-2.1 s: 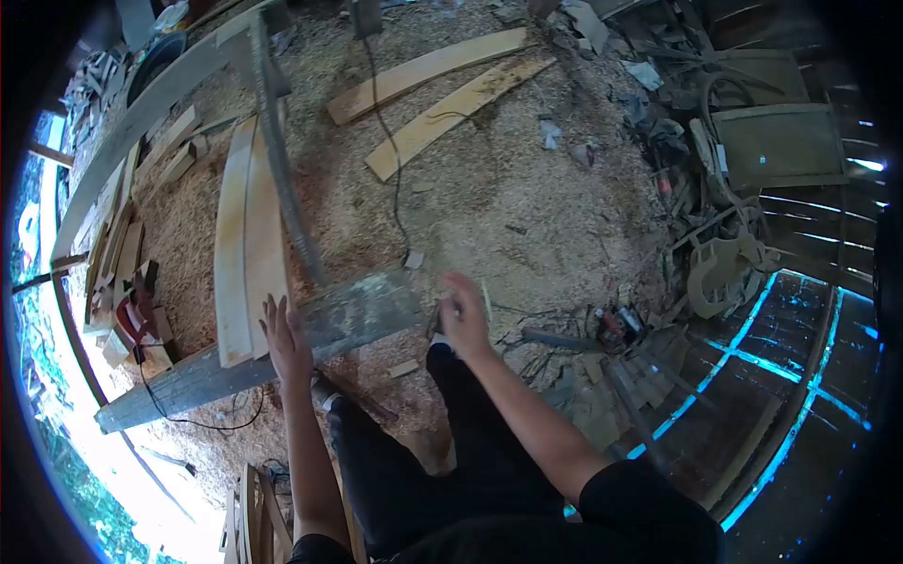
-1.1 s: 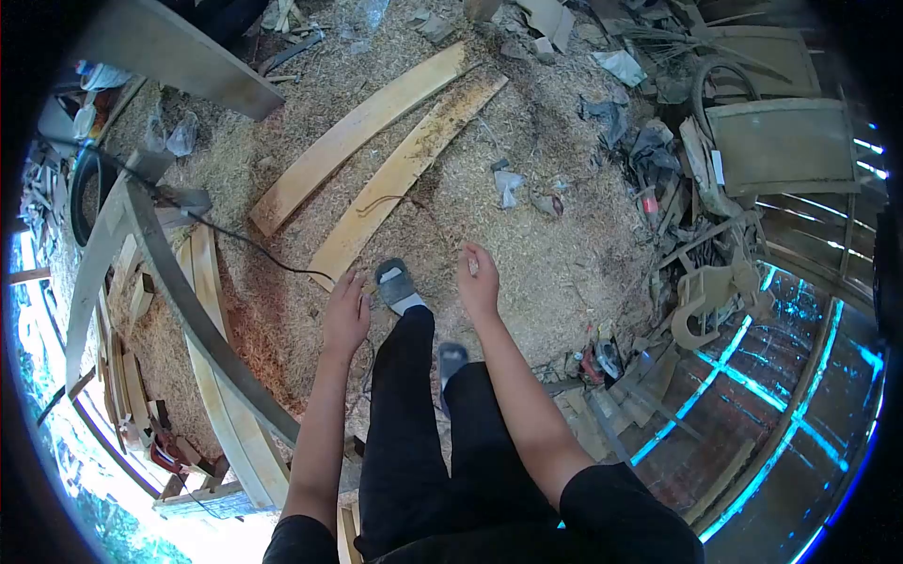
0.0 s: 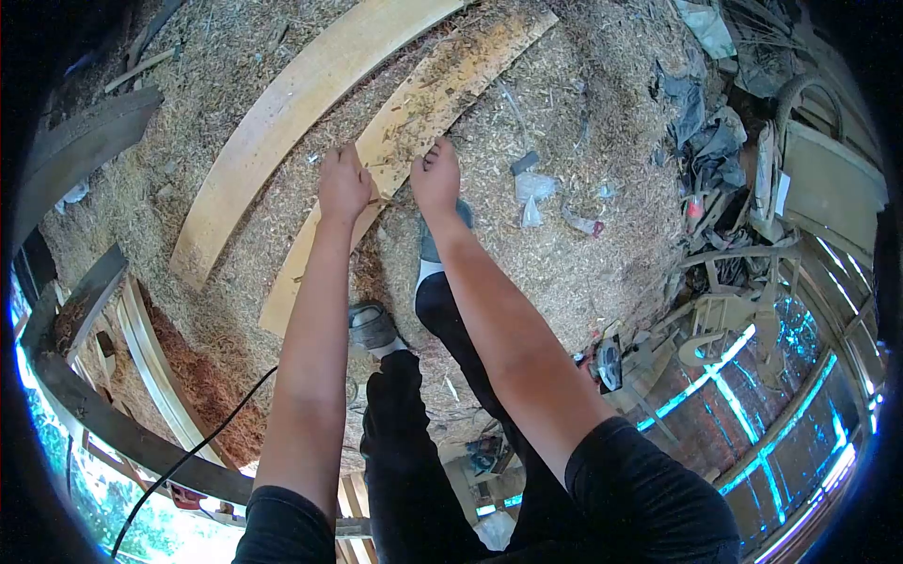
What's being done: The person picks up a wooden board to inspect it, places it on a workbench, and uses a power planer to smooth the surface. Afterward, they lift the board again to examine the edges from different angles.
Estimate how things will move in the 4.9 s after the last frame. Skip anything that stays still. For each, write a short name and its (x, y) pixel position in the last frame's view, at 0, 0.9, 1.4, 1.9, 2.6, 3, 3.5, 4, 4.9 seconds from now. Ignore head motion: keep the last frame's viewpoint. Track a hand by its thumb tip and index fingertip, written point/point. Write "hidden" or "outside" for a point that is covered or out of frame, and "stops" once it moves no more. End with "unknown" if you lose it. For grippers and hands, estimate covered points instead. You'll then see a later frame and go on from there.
long light wooden board: (401, 138) (417, 153) (467, 133) (608, 69) (487, 47) (460, 483) outside outside outside
left hand: (361, 171)/(351, 146) (363, 189)/(365, 167) (374, 202)/(364, 191) (367, 540)/(363, 509) outside/(271, 511) outside unknown
right hand: (415, 157)/(434, 138) (439, 175)/(451, 180) (471, 258)/(501, 245) (562, 538)/(629, 508) outside unknown

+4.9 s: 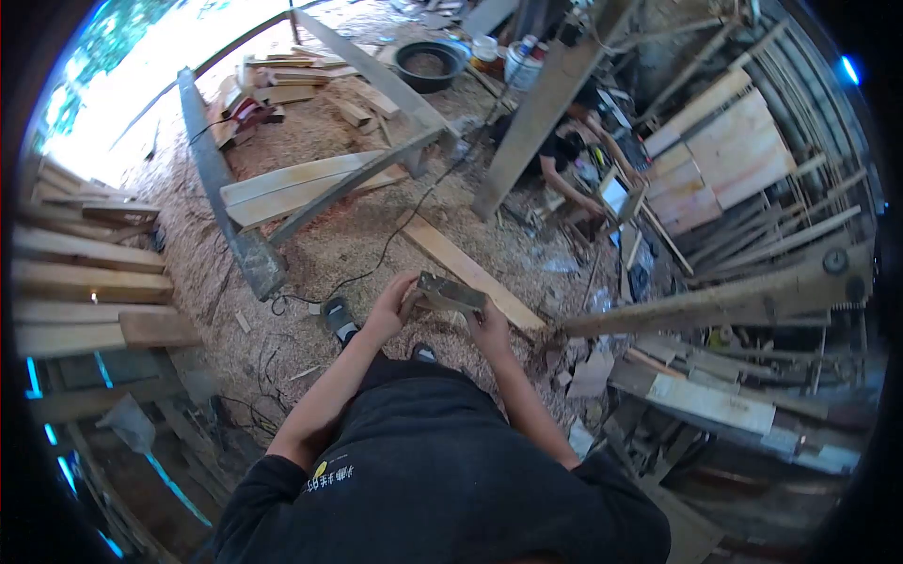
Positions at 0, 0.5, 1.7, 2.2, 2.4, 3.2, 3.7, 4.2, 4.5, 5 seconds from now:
long light wooden board: (449, 298) (420, 313) (131, 378) (83, 306) (80, 255) (64, 198) (68, 171) (63, 163) (77, 129) (118, 89)
left hand: (417, 298)/(419, 278) (391, 314)/(394, 294) (124, 393)/(119, 382) (73, 329)/(71, 322) (58, 291)/(58, 288) (42, 226)/(42, 225) (77, 219)/(77, 214) (52, 183)/(56, 178) (61, 138)/(65, 135) (115, 110)/(118, 110)
right hand: (467, 312)/(472, 294) (445, 325)/(444, 309) (141, 375)/(136, 359) (105, 311)/(98, 279) (127, 290)/(114, 256) (96, 218)/(96, 215) (69, 187)/(72, 180) (86, 181)/(84, 168) (103, 152)/(104, 140) (126, 84)/(130, 78)

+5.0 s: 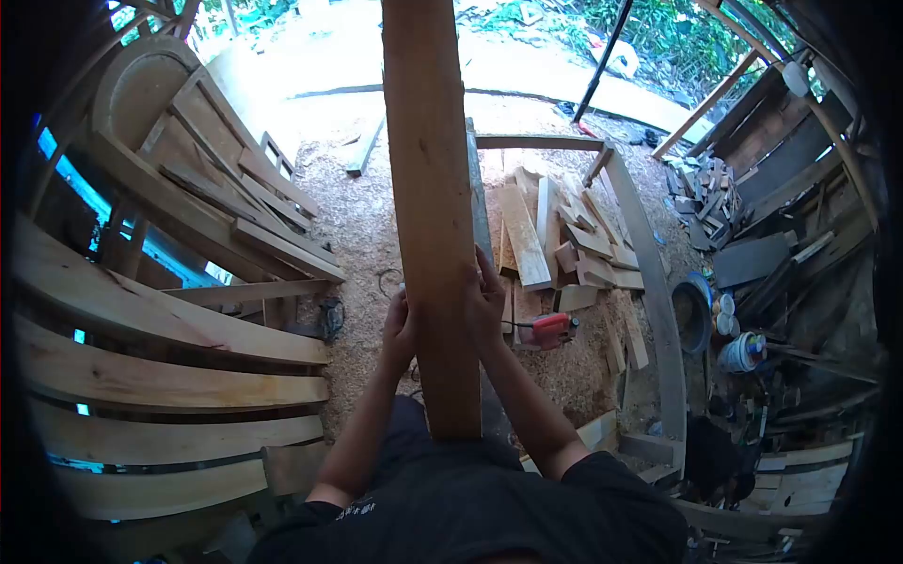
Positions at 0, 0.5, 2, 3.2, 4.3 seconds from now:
long light wooden board: (435, 233) (465, 271) (476, 298) (478, 208) (474, 224)
left hand: (415, 303)/(415, 287) (449, 298)/(449, 299) (456, 346)/(455, 355) (466, 250)/(464, 245) (461, 286)/(467, 293)
right hand: (471, 266)/(480, 244) (482, 282)/(491, 270) (493, 345)/(498, 334) (496, 259)/(500, 255) (494, 264)/(497, 267)

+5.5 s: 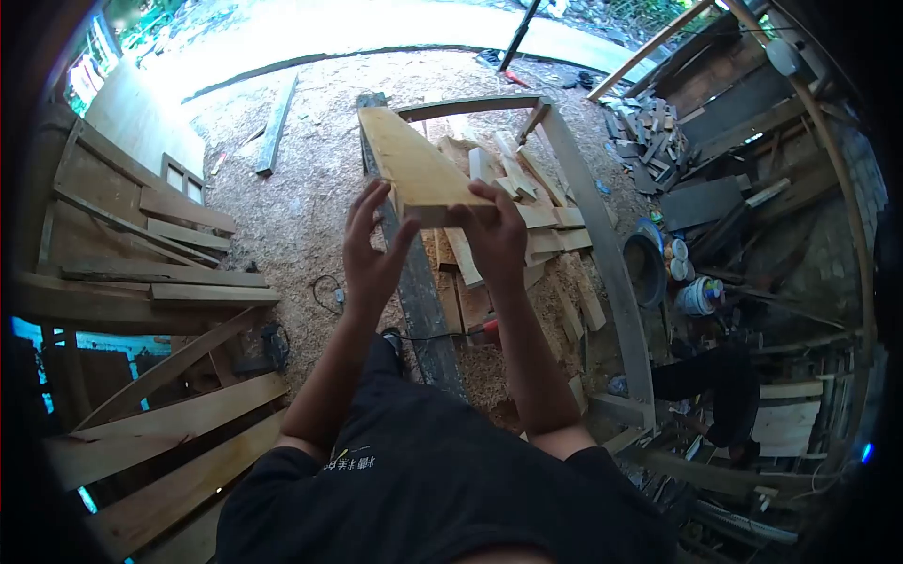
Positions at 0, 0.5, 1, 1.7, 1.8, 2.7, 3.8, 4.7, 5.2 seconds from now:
long light wooden board: (416, 172) (391, 84) (394, 27) (395, 56) (396, 68) (390, 98) (351, 108) (402, 98) (418, 103)
left hand: (413, 221)/(386, 184) (367, 116)/(358, 107) (369, 44)/(355, 44) (364, 90)/(358, 71) (362, 103)/(355, 81) (349, 145)/(339, 103) (301, 173)/(292, 145) (386, 145)/(378, 127) (392, 149)/(388, 132)
right hand: (451, 210)/(477, 187) (444, 101)/(463, 88) (443, 48)/(468, 49) (442, 83)/(461, 83) (438, 102)/(458, 101) (429, 125)/(442, 116) (386, 135)/(400, 117) (471, 129)/(474, 126) (477, 131)/(483, 124)

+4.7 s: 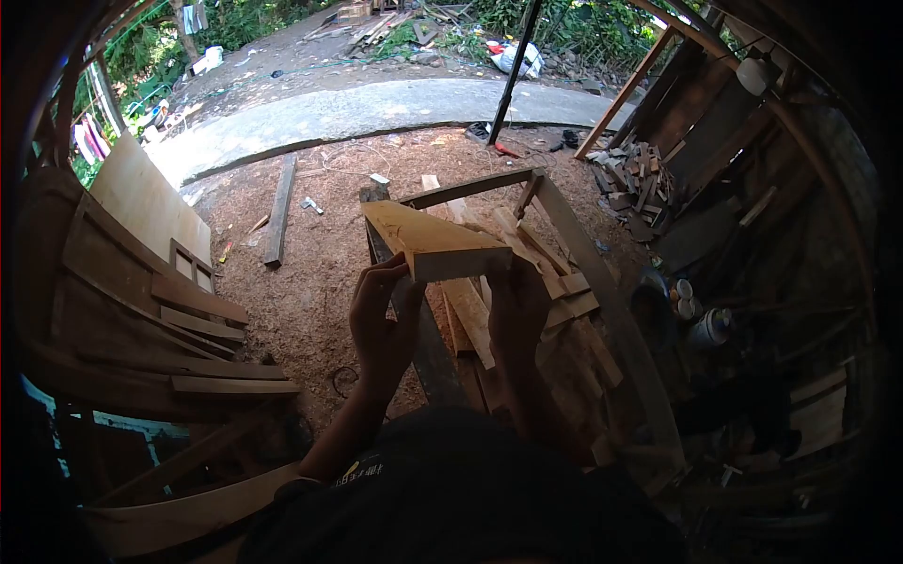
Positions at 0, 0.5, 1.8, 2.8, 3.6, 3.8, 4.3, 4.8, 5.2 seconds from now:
long light wooden board: (427, 237) (443, 241) (372, 319) (374, 315) (377, 254) (381, 245) (385, 246) (384, 252) (371, 257)
left hand: (420, 287)/(410, 270) (425, 289)/(419, 273) (351, 382)/(349, 357) (370, 366)/(343, 318) (371, 284)/(370, 257) (378, 284)/(374, 256) (386, 293)/(379, 259) (383, 302)/(376, 268) (368, 307)/(363, 280)
right hand: (495, 263)/(494, 255) (501, 265)/(503, 252) (401, 409)/(403, 351) (413, 387)/(418, 339) (397, 321)/(400, 272) (401, 314)/(403, 266) (407, 312)/(403, 292) (406, 321)/(409, 275) (395, 325)/(401, 273)

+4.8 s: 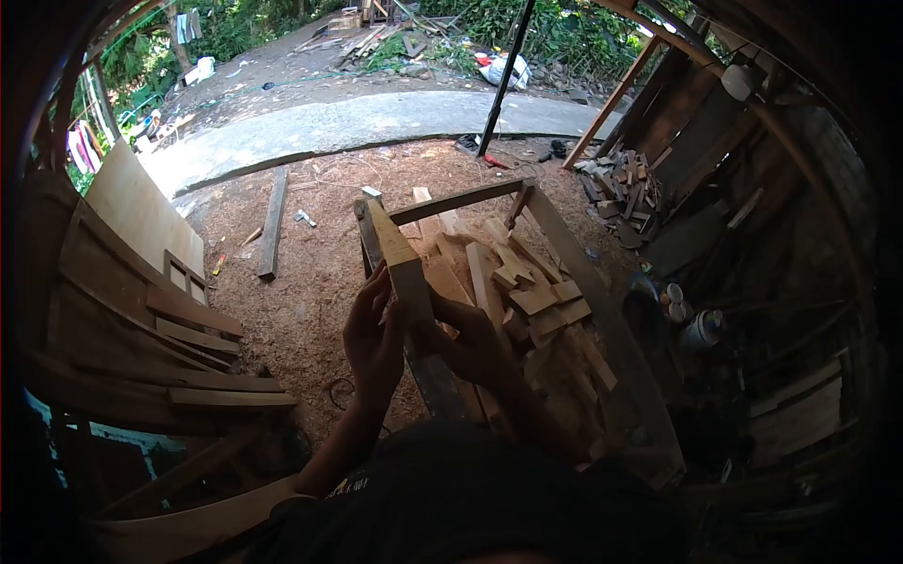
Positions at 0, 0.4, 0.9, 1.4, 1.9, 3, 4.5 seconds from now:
long light wooden board: (398, 258) (385, 262) (387, 260) (403, 253) (402, 286) (398, 300) (373, 265)
left hand: (398, 305)/(389, 274) (383, 310)/(376, 285) (379, 302)/(373, 276) (418, 314)/(411, 285) (368, 331)/(376, 301) (371, 327)/(375, 297) (365, 299)/(350, 280)
right hand: (420, 322)/(421, 279) (410, 326)/(414, 277) (403, 324)/(411, 273) (436, 305)/(434, 269) (439, 325)/(446, 292) (443, 348)/(452, 309) (433, 269)/(433, 272)

